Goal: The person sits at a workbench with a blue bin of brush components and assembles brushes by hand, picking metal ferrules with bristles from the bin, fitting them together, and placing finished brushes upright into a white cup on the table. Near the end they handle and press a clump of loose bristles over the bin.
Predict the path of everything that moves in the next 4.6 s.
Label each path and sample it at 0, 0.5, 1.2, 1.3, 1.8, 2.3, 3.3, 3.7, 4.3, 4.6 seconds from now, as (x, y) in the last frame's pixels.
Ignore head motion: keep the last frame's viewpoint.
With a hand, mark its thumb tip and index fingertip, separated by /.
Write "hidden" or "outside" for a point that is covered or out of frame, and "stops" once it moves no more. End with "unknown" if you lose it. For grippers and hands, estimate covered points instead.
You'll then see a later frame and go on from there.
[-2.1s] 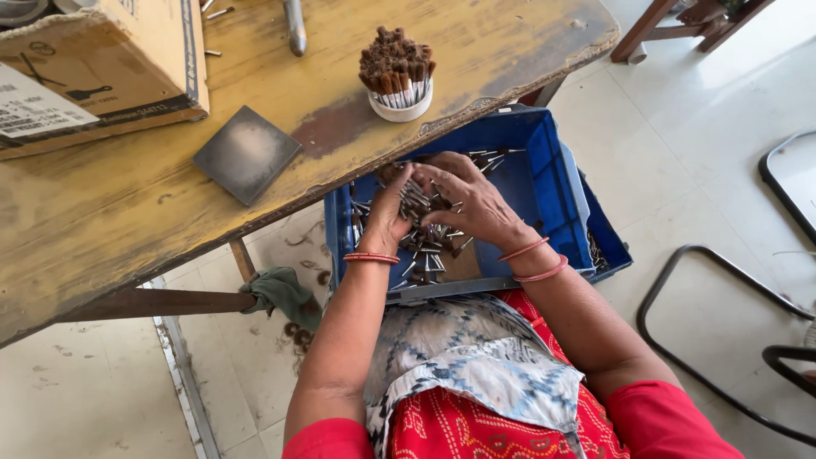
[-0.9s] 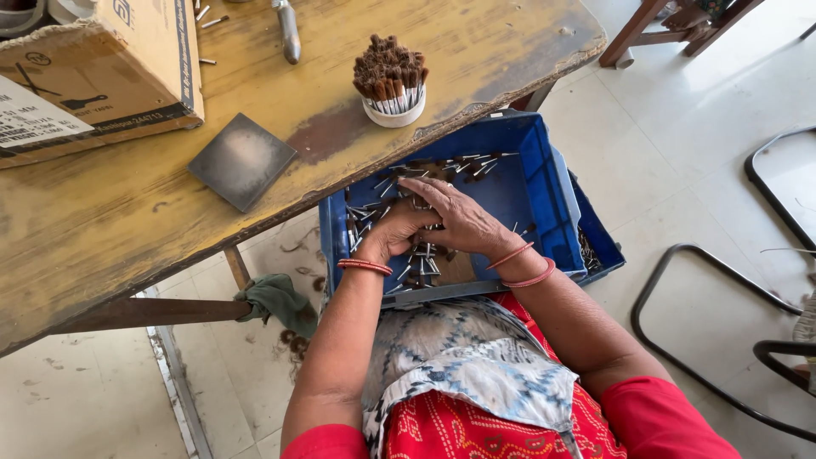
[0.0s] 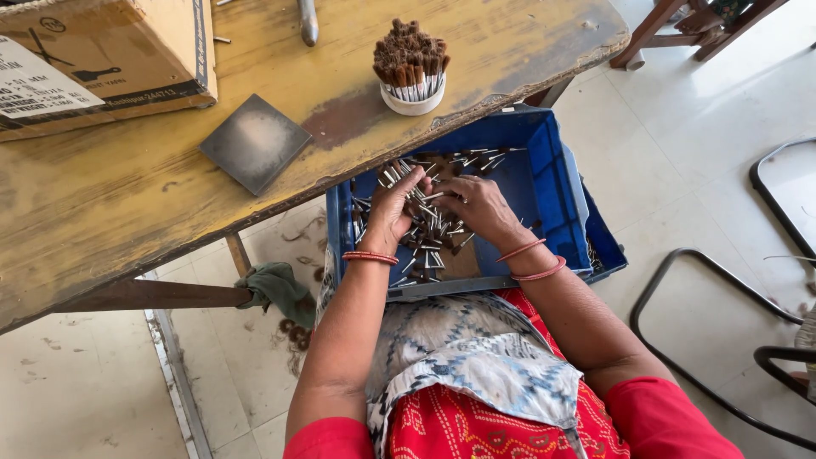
bunch of brown-bristled brush heads with metal ferrules: (408, 186) (414, 186) (430, 183) (431, 183) (429, 189) (418, 185) (419, 182) (426, 181) (428, 181) (433, 196)
left hand: (418, 171)/(415, 168) (426, 176)/(421, 172) (450, 192)/(445, 178) (454, 197)/(449, 181) (445, 202)/(443, 184) (437, 195)/(436, 182) (437, 185)/(435, 172) (452, 193)/(448, 179) (448, 186)/(449, 174) (454, 203)/(453, 179)
right hand: (439, 200)/(437, 186) (461, 174)/(463, 163) (463, 186)/(449, 177) (456, 187)/(446, 169) (442, 201)/(433, 182) (448, 208)/(437, 195) (447, 213)/(439, 197) (459, 187)/(453, 171) (477, 181)/(467, 172) (433, 235)/(433, 166)

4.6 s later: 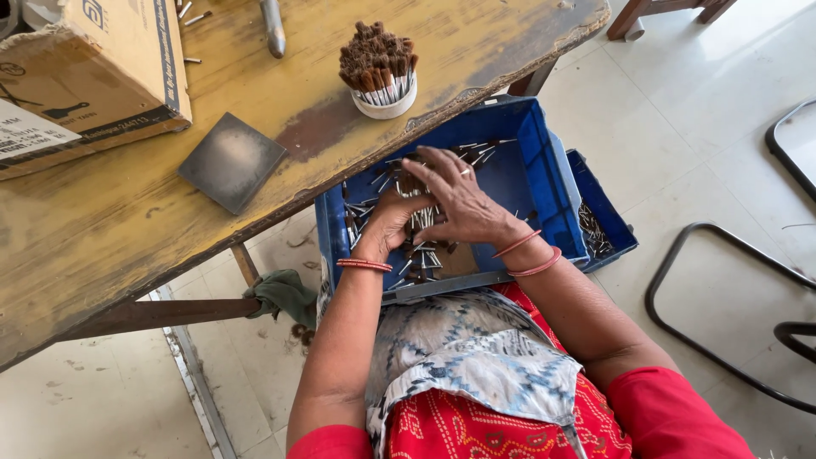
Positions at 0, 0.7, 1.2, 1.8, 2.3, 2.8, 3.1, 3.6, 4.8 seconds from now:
bunch of brown-bristled brush heads with metal ferrules: (414, 191) (398, 188) (419, 200) (417, 188) (414, 191) (409, 181) (407, 188) (419, 192) (417, 197)
left hand: (437, 196)/(436, 172) (405, 175)/(410, 173) (431, 191)/(434, 177) (438, 194)/(438, 176) (423, 196)/(424, 182) (422, 177)/(419, 166) (402, 171)/(408, 165) (437, 188)/(439, 173) (429, 197)/(427, 180)
right hand: (416, 231)/(408, 162) (427, 215)/(409, 207) (414, 232)/(403, 172) (445, 161)/(435, 159) (417, 207)/(408, 191) (433, 192)/(432, 178) (424, 221)/(405, 215) (436, 171)/(434, 168) (416, 207)/(407, 182)

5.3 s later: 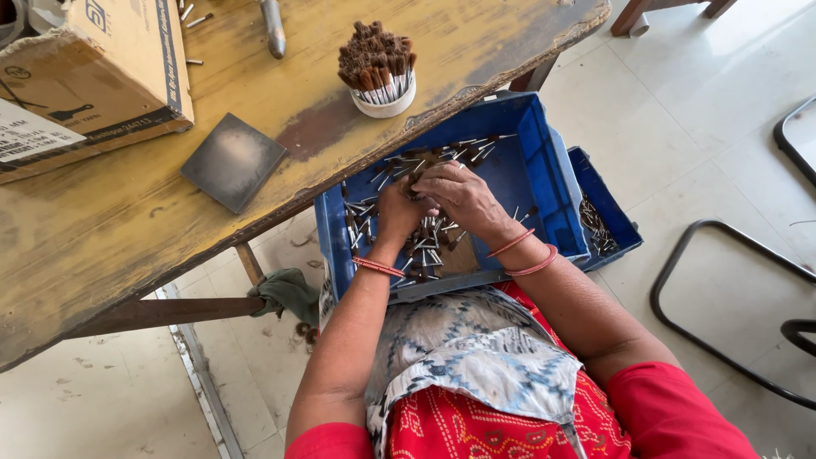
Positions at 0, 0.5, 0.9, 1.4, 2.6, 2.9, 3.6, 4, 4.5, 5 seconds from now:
bunch of brown-bristled brush heads with metal ferrules: (418, 190) (414, 190) (403, 187) (416, 189) (431, 188) (432, 185) (411, 195) (422, 187) (439, 199) (410, 175)
left hand: (435, 201)/(432, 187) (434, 201)/(433, 187) (425, 183)/(424, 178) (429, 192)/(426, 178) (435, 190)/(422, 154) (442, 190)/(429, 153) (433, 206)/(435, 189) (435, 194)/(421, 162) (445, 201)/(432, 157) (426, 177)/(427, 169)
right hand: (429, 198)/(418, 187) (420, 204)/(408, 185) (423, 203)/(416, 193) (420, 202)/(413, 177) (434, 169)/(433, 164) (428, 172)/(428, 168) (410, 219)/(391, 159) (430, 176)/(430, 166) (440, 174)/(441, 172) (419, 195)/(420, 149)

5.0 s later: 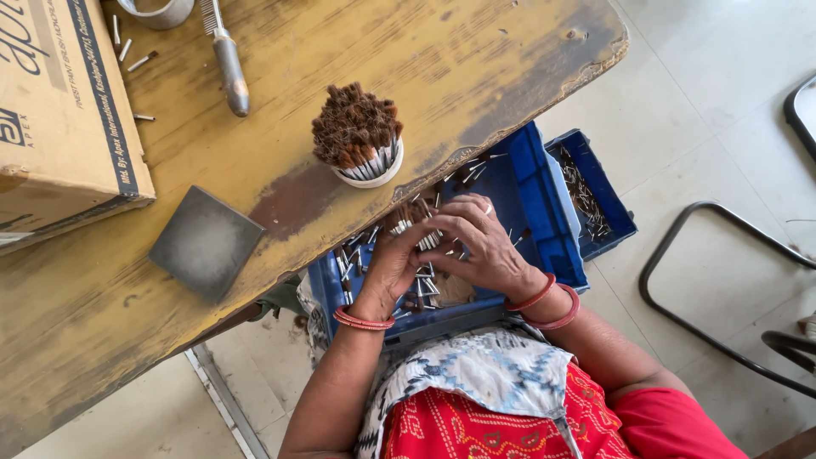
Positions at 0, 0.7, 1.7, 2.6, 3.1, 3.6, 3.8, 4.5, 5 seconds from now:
bunch of brown-bristled brush heads with metal ferrules: (416, 229) (421, 222) (283, 145) (304, 140) (325, 153) (306, 145) (308, 147) (296, 161) (345, 182)
left hand: (431, 223)/(431, 209) (439, 233)/(431, 217) (309, 132)/(308, 119) (329, 139)/(320, 117) (375, 160)/(350, 108) (318, 126)/(331, 129) (319, 127)/(333, 133) (318, 142)/(314, 140) (381, 172)/(304, 110)
right hand: (427, 259)/(428, 218) (456, 248)/(454, 205) (359, 144)/(354, 132) (331, 168)/(292, 82) (344, 151)/(333, 132) (368, 145)/(361, 136) (376, 159)/(368, 150) (330, 182)/(295, 84) (360, 185)/(340, 176)

